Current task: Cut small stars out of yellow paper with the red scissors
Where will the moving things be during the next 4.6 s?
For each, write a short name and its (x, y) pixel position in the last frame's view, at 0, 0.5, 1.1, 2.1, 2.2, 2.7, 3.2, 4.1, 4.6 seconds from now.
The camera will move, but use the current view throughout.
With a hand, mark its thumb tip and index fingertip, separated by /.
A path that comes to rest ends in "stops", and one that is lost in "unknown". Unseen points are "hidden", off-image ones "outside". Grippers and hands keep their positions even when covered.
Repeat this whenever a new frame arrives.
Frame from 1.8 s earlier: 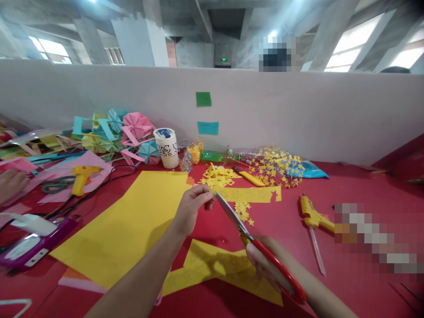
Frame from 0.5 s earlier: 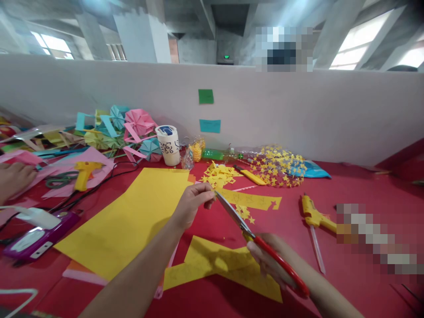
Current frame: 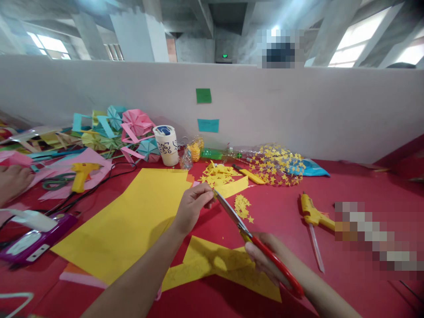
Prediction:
red-handled scissors: (251, 238) (251, 236) (251, 235) (249, 238) (249, 238) (270, 216) (264, 220) (267, 216) (253, 231)
yellow paper strip with star cutout: (232, 187) (228, 186) (227, 185) (229, 187) (229, 193) (207, 256) (225, 262) (239, 240) (211, 209)
left hand: (213, 192)/(213, 203) (215, 193)/(213, 206) (215, 194)/(213, 207) (216, 193)/(220, 204) (216, 193)/(219, 204) (229, 202)/(229, 210) (234, 211)/(238, 201) (245, 220)/(240, 228) (215, 190)/(215, 195)
right hand: (239, 244)/(257, 257) (241, 240)/(256, 259) (242, 240)/(255, 260) (233, 242)/(249, 260) (233, 241)/(251, 260) (260, 213)/(262, 235) (246, 223)/(259, 235) (250, 221)/(257, 233) (239, 242)/(259, 248)

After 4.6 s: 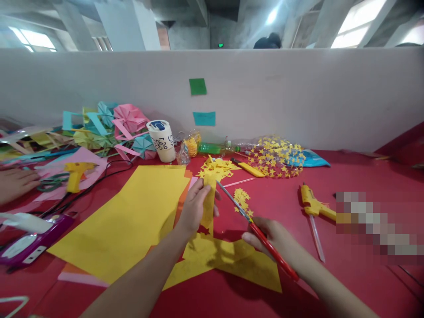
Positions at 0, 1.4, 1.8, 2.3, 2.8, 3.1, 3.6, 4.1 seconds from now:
yellow paper strip with star cutout: (209, 205) (207, 204) (206, 204) (206, 204) (206, 204) (206, 203) (219, 212) (231, 211)
left hand: (212, 185)/(212, 190) (217, 186)/(217, 190) (218, 185)/(214, 193) (218, 185)/(214, 192) (218, 186)/(215, 192) (217, 186)/(214, 193) (211, 185)/(211, 197) (214, 188)/(212, 200)
right hand: (238, 236)/(259, 241) (239, 232)/(250, 248) (238, 231)/(252, 248) (237, 232)/(253, 248) (238, 232)/(253, 248) (238, 231)/(254, 248) (241, 231)/(257, 249) (240, 232)/(249, 249)

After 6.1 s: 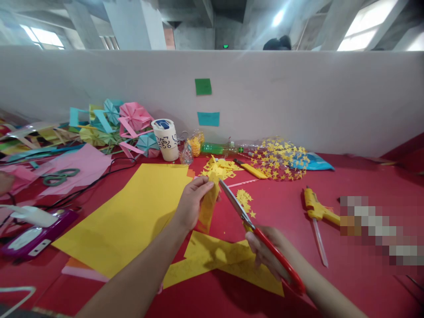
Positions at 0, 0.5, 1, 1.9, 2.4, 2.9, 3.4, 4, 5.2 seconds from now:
red-handled scissors: (255, 231) (255, 229) (254, 231) (252, 234) (253, 234) (254, 233) (253, 233) (253, 231) (247, 236)
yellow paper strip with star cutout: (208, 204) (209, 198) (224, 184) (194, 191) (191, 195) (193, 191) (193, 191) (189, 198) (203, 214)
left hand: (215, 183)/(213, 189) (216, 182)/(215, 190) (231, 198)/(231, 215) (210, 185)/(215, 196) (211, 186)/(217, 199) (209, 185)/(214, 198) (209, 185)/(213, 197) (211, 183)/(214, 201) (219, 193)/(224, 210)

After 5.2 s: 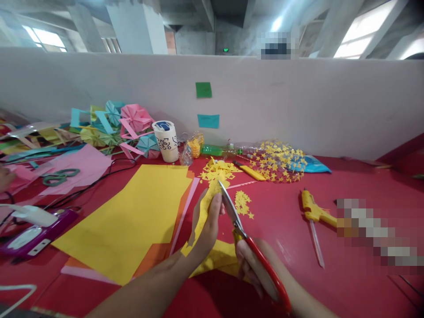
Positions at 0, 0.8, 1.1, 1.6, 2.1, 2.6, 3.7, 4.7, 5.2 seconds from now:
yellow paper strip with star cutout: (202, 215) (188, 181) (186, 181) (189, 173) (196, 163) (196, 163) (198, 164) (189, 191) (189, 191)
left hand: (218, 194)/(222, 210) (208, 184)/(212, 196) (210, 184)/(212, 200) (216, 185)/(216, 198) (212, 185)/(213, 193) (212, 185)/(213, 194) (210, 184)/(211, 194) (217, 190)/(219, 206) (217, 190)/(219, 205)
right hand: (237, 236)/(241, 260) (232, 237)/(247, 258) (233, 240)/(251, 256) (235, 234)/(247, 255) (235, 240)/(250, 258) (233, 240)/(247, 256) (232, 242)/(249, 254) unknown

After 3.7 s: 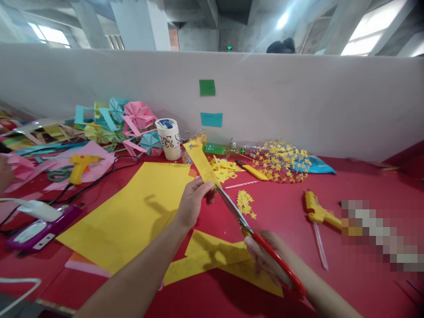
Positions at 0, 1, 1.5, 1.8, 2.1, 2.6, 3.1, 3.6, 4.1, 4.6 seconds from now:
yellow paper strip with star cutout: (201, 163) (192, 189) (192, 189) (192, 183) (203, 159) (210, 160) (221, 165) (222, 168) (223, 170) (229, 165)
left hand: (213, 183)/(214, 192) (220, 189)/(222, 205) (220, 189)/(222, 204) (219, 188)/(221, 202) (212, 182)/(208, 194) (212, 183)/(206, 194) (215, 182)/(213, 190) (214, 183)/(211, 192) (212, 183)/(209, 193) (213, 183)/(209, 195)

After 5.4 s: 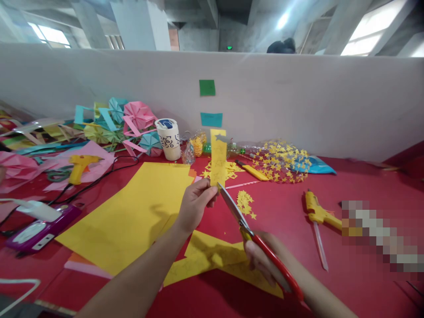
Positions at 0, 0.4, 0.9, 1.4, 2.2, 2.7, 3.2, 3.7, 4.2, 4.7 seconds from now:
yellow paper strip with star cutout: (218, 158) (213, 158) (211, 161) (212, 160) (214, 159) (221, 161) (229, 163) (242, 178) (249, 193) (248, 196)
left hand: (216, 186)/(214, 198) (218, 188)/(219, 198) (218, 189)/(217, 202) (219, 189)/(218, 203) (214, 186)/(213, 196) (215, 189)/(212, 199) (213, 187)/(208, 195) (215, 183)/(214, 190) stops
right hand: (237, 242)/(251, 260) (241, 240)/(248, 260) (235, 243)/(246, 261) (235, 240)/(241, 262) (237, 239)/(253, 260) (235, 243)/(247, 261) (233, 246)/(244, 258) (235, 239)/(252, 255) (240, 240)/(254, 259) (233, 246)/(252, 256)

